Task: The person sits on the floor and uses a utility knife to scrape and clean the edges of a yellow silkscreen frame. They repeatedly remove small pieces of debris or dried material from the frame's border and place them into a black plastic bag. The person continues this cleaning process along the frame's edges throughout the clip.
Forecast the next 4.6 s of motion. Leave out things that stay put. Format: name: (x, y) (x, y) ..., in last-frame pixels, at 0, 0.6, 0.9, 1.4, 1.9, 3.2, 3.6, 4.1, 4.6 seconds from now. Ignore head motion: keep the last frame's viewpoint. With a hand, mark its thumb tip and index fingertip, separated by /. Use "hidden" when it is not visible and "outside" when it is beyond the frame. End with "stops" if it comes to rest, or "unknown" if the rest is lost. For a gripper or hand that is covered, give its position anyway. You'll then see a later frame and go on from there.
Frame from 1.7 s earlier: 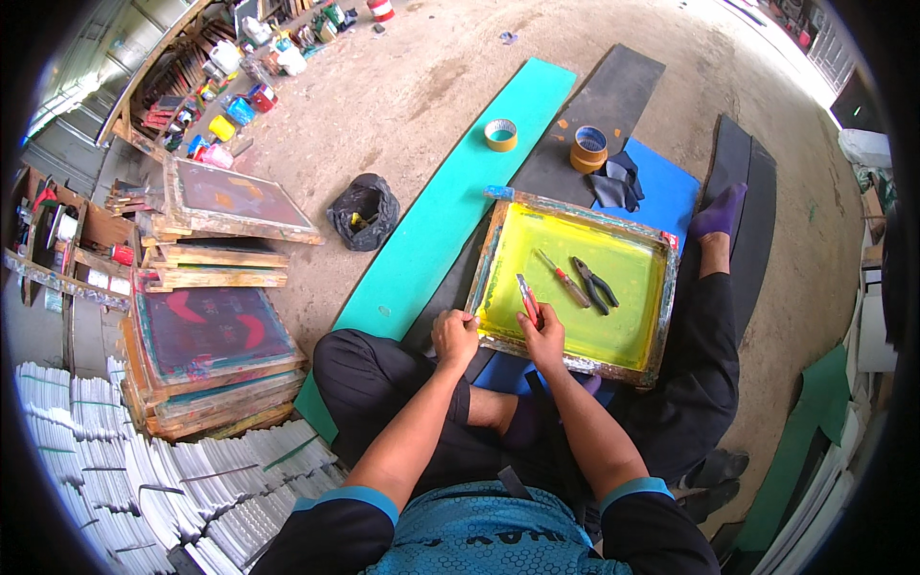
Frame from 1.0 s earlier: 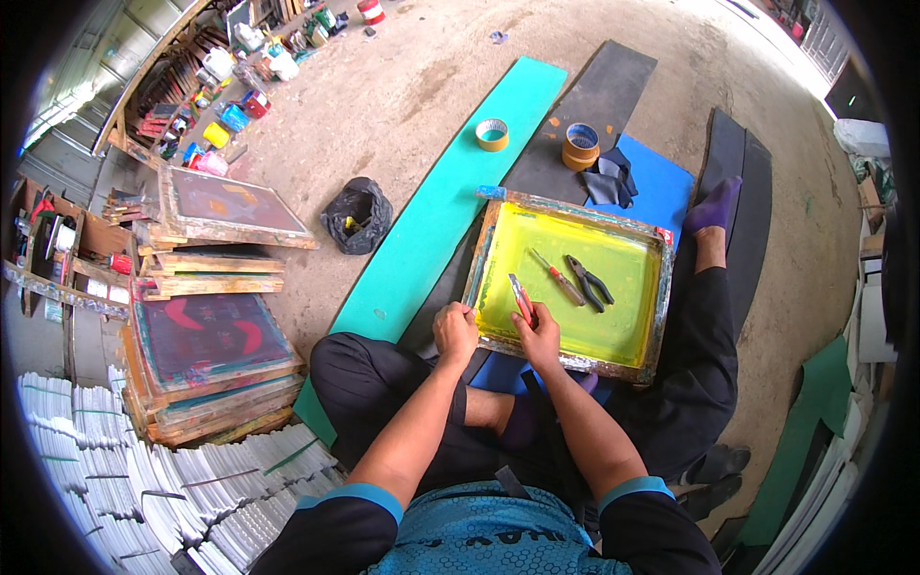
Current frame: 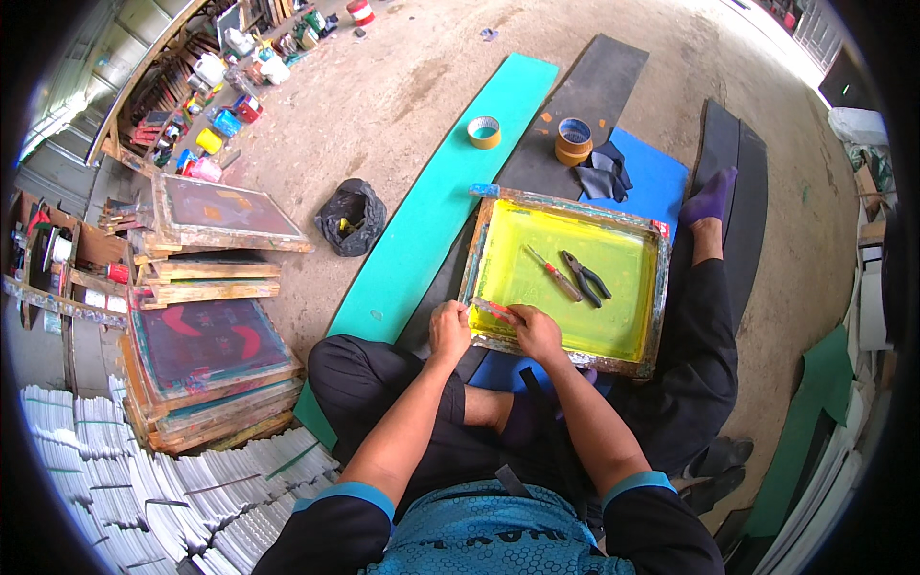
red utility knife: (497, 310) (495, 313) (495, 316) (503, 308) (504, 303) (507, 299) (491, 323) (483, 334) (481, 336)
left hand: (464, 312)/(463, 310) (463, 313)/(461, 310) (463, 314)/(461, 312) (466, 318)/(463, 309) (466, 318)/(463, 318) (445, 332)/(442, 331) (448, 339)/(444, 338) (448, 343)/(444, 343) (428, 321)/(428, 323)
right hand: (510, 317)/(511, 310) (508, 318)/(508, 313) (509, 321)/(508, 316) (517, 315)/(517, 309) (520, 312)/(520, 305) (525, 310)/(525, 301) (503, 327)/(502, 319) (490, 336)/(488, 329) (495, 336)/(493, 328)

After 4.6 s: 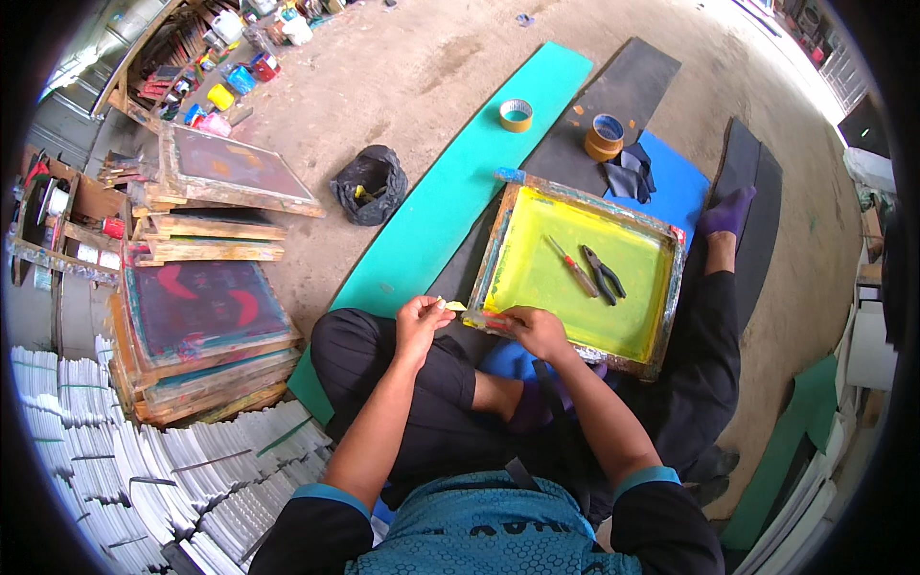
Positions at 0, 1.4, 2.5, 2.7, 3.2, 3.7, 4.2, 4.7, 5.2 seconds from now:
red utility knife: (493, 321) (473, 264) (528, 286) (523, 287) (517, 296) (520, 292) (535, 282) (544, 266) (541, 264)
left hand: (440, 300)/(440, 302) (388, 195)/(385, 203) (477, 293)/(470, 285) (477, 296)/(469, 284) (480, 296)/(477, 270) (484, 285)/(487, 261) (494, 290)/(489, 258) (495, 300)/(480, 264) (493, 297)/(485, 259)
right hand: (507, 321)/(505, 313) (486, 281)/(486, 275) (534, 301)/(533, 293) (530, 305)/(528, 295) (527, 311)/(524, 303) (529, 306)/(527, 298) (541, 295)/(537, 289) (550, 287)/(547, 273) (548, 283)/(542, 272)

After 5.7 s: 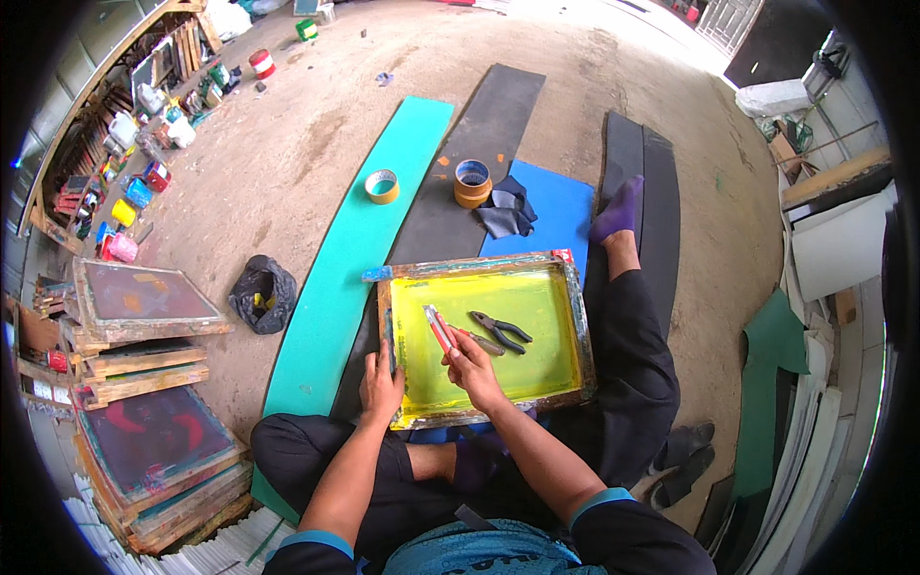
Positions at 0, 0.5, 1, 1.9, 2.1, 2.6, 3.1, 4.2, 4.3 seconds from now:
red utility knife: (441, 331) (441, 322) (456, 239) (444, 218) stops
red-handled screwdriver: (479, 341) (479, 341) (479, 341) (479, 341) (479, 341) (455, 344) (435, 358) (417, 291) (418, 289)
left hand: (400, 370)/(382, 340) (403, 368)/(379, 338) (405, 365)/(381, 338) (411, 361)/(384, 330) (408, 367)/(379, 336) (413, 380)/(387, 349) (413, 378)/(390, 347) (402, 347)/(389, 337) (401, 346)/(389, 337)
right hand: (451, 349)/(446, 329) (450, 350)/(447, 318) (461, 254)/(464, 247) (482, 302)/(487, 292) (474, 343)/(479, 330) (465, 344)/(473, 336) (449, 357)/(455, 344) (429, 306)/(427, 289) (429, 304)/(426, 287)

